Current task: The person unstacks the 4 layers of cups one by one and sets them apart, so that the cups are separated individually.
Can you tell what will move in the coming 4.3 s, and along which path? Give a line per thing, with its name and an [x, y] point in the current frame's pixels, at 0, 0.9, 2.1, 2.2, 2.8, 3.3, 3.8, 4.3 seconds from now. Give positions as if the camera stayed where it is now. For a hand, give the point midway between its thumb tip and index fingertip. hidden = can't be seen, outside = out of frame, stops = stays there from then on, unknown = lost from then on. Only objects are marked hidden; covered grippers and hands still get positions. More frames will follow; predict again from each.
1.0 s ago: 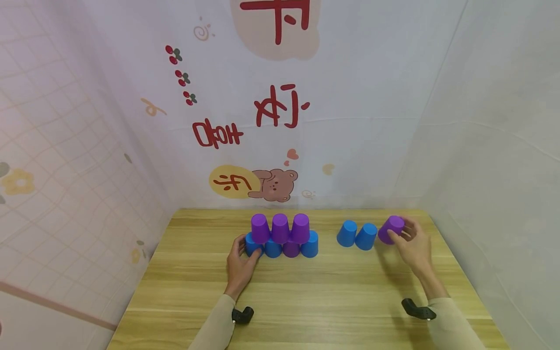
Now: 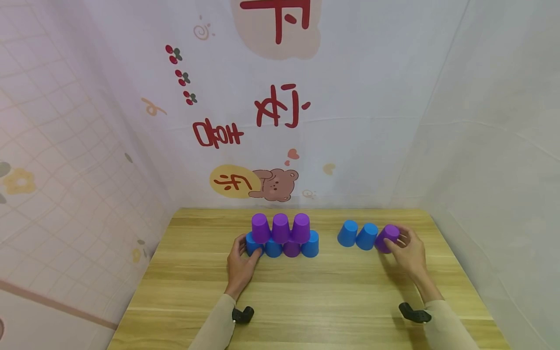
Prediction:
right hand: [393, 235] [392, 237] [394, 230] [394, 229] [391, 218] [367, 216] [341, 215] [317, 220]

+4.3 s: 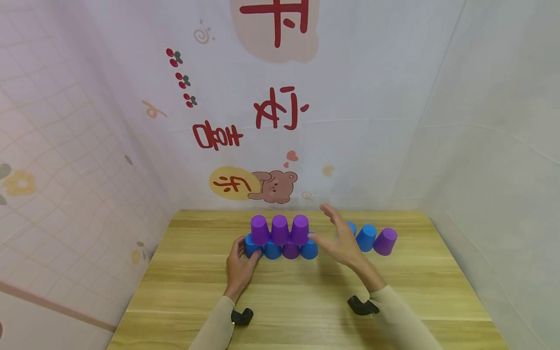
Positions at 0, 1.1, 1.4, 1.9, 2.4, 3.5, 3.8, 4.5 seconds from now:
purple plastic cup: [299, 230] [299, 230] [300, 230] [300, 229] [302, 225] [315, 225] [325, 224] [347, 224]
right hand: [316, 221] [299, 225] [299, 226] [299, 226] [301, 222] [316, 222] [326, 222] [351, 221]

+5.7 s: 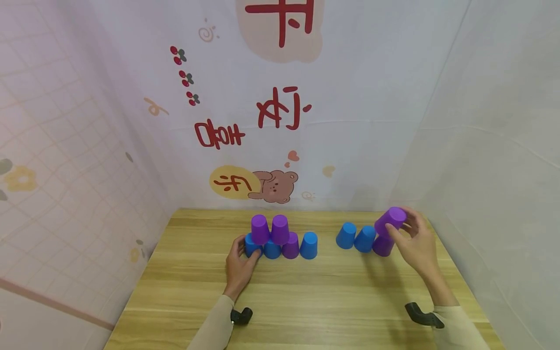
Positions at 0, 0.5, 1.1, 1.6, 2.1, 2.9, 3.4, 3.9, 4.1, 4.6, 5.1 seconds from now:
purple plastic cup: [390, 222] [403, 223] [410, 226] [413, 229] [413, 234] [407, 244] stops
right hand: [396, 219] [411, 219] [419, 222] [422, 225] [422, 231] [414, 242] stops

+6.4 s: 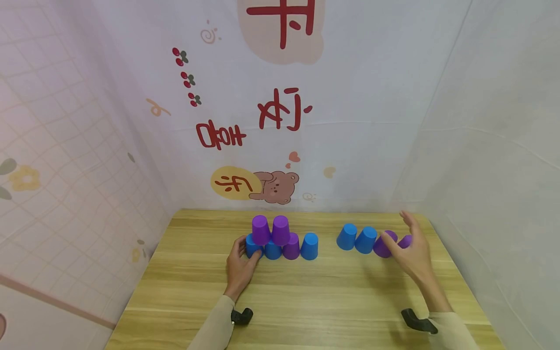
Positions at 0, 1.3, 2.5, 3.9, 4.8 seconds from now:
right hand: [395, 223] [322, 221] [283, 224] [278, 225] [282, 222]

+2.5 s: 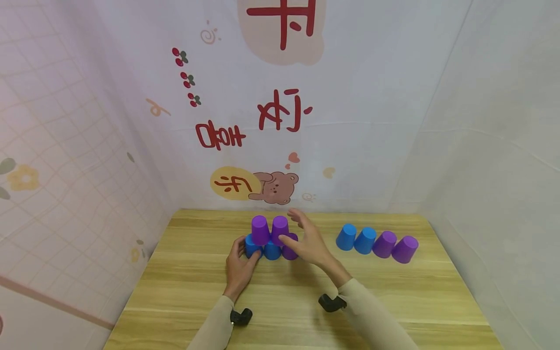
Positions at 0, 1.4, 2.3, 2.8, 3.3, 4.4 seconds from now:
purple plastic cup: [280, 230] [280, 230] [282, 227] [285, 223] [294, 220] [334, 227]
right hand: [283, 224] [278, 226] [281, 222] [284, 219] [293, 217] [337, 223]

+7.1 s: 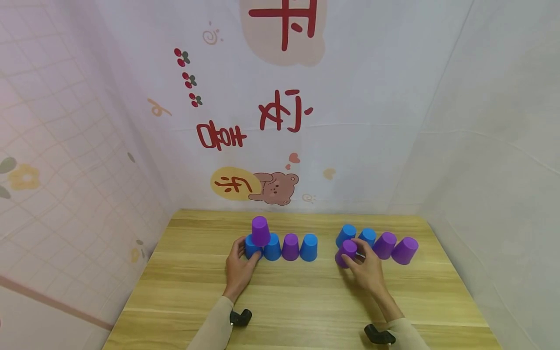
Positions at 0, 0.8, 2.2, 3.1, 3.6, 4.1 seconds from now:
right hand: [349, 250] [349, 251] [350, 244] [313, 228] [291, 226] [272, 228]

